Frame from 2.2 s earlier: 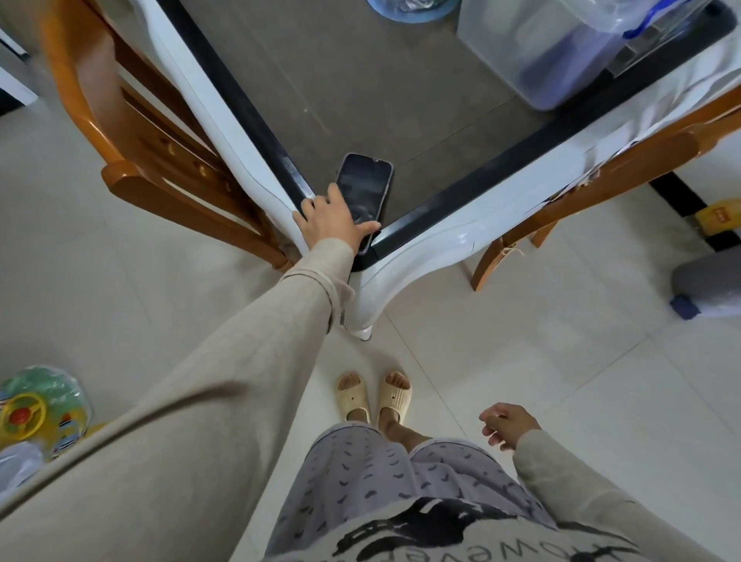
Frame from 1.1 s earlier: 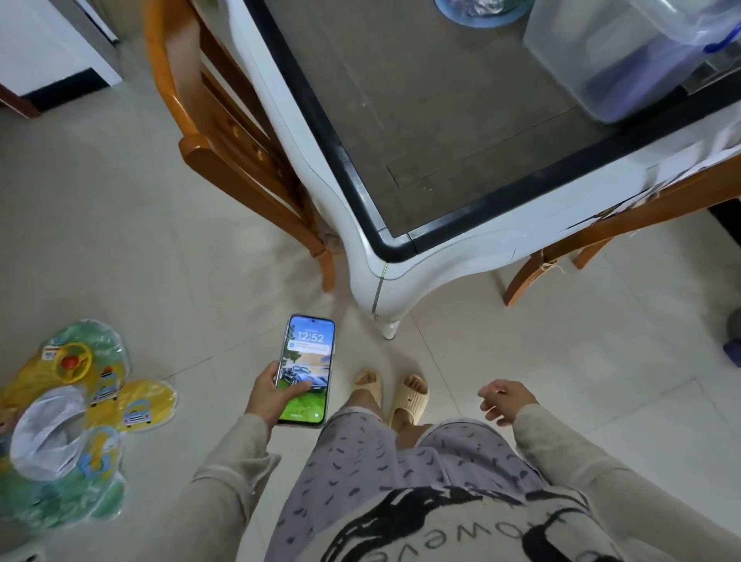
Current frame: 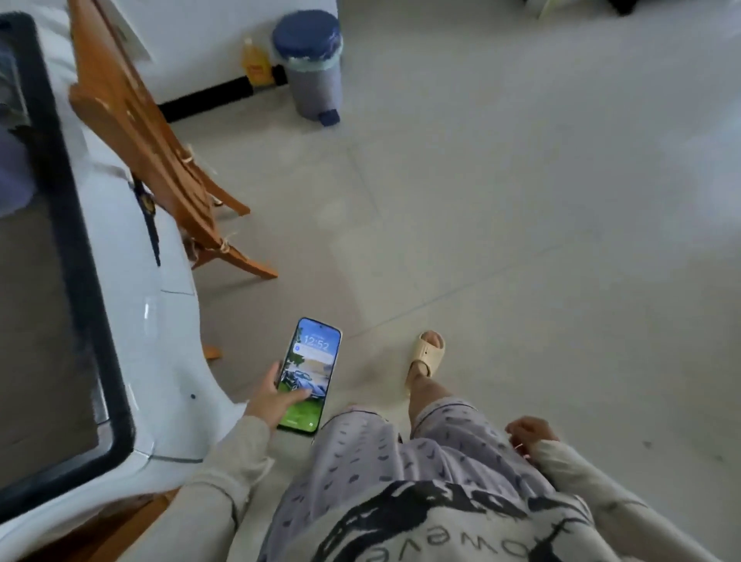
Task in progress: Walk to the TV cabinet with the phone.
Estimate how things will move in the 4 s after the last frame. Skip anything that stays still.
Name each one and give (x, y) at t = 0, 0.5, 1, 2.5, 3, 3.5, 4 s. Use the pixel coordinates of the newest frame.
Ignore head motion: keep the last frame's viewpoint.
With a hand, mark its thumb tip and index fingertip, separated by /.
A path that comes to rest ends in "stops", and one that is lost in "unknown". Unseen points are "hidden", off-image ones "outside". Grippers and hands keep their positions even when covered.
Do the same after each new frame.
smartphone: (307, 375) (417, 285) (469, 201) (685, 25) outside outside outside
left hand: (310, 392)/(296, 366) (413, 304)/(406, 287) (463, 218)/(457, 203) (677, 36)/(669, 28) outside outside outside
right hand: (513, 435)/(510, 439) (562, 332)/(556, 330) (630, 260)/(613, 264) outside outside outside outside

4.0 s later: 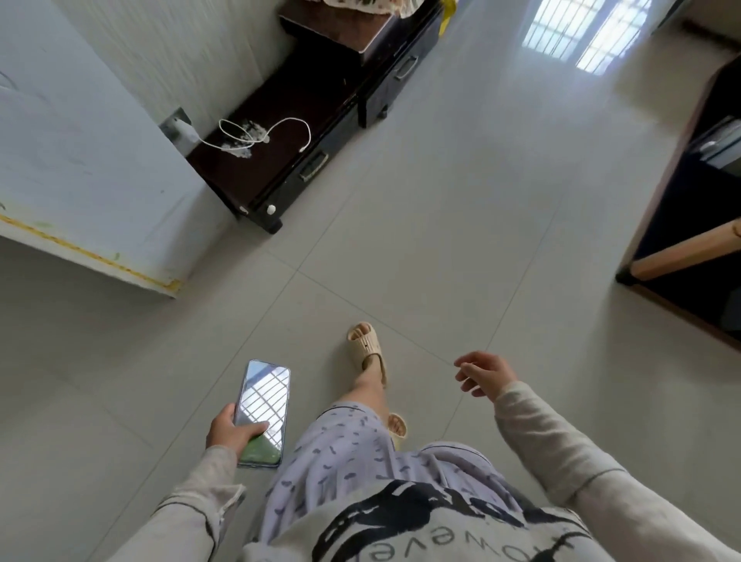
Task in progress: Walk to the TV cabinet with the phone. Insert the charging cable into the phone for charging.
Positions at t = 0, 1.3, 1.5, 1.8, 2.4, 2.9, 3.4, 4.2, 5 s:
smartphone: (263, 413) (299, 199) (293, 182) (264, 133) (255, 116) (265, 135) (270, 157) (239, 114) (244, 121)
white charging cable: (257, 138) (257, 138) (257, 138) (257, 138) (257, 138) (257, 138) (259, 141) (226, 87) (231, 92)
left hand: (265, 430)/(254, 414) (307, 198)/(295, 212) (302, 182)/(291, 194) (272, 130)/(263, 145) (260, 112)/(254, 125) (273, 134)/(266, 134) (273, 150)/(272, 161) (239, 110)/(241, 110) (246, 108)/(253, 126)
right hand: (463, 369)/(452, 370) (415, 83)/(407, 82) (402, 76)/(394, 68) (393, 67)/(388, 68) (360, 61)/(355, 61) (311, 110)/(310, 119) (304, 139)/(305, 145) (258, 85)/(256, 83) (259, 91)/(258, 85)

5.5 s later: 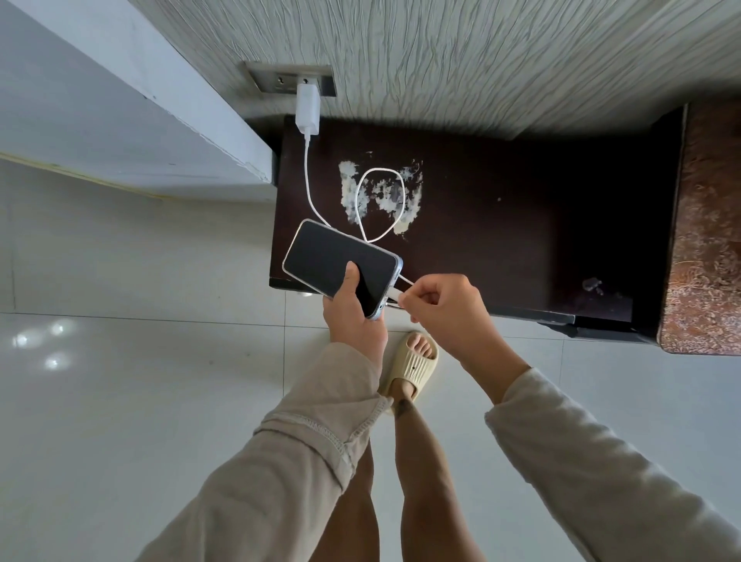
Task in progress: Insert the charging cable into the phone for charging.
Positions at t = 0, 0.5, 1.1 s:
smartphone: (342, 267) (356, 241) (390, 229)
white charging cable: (366, 235) (391, 219) (417, 228)
left hand: (360, 268)/(353, 279) (372, 251)/(361, 241) (404, 241)/(392, 230)
right hand: (401, 291)/(398, 307) (443, 324)/(445, 321) (460, 271)/(445, 264)

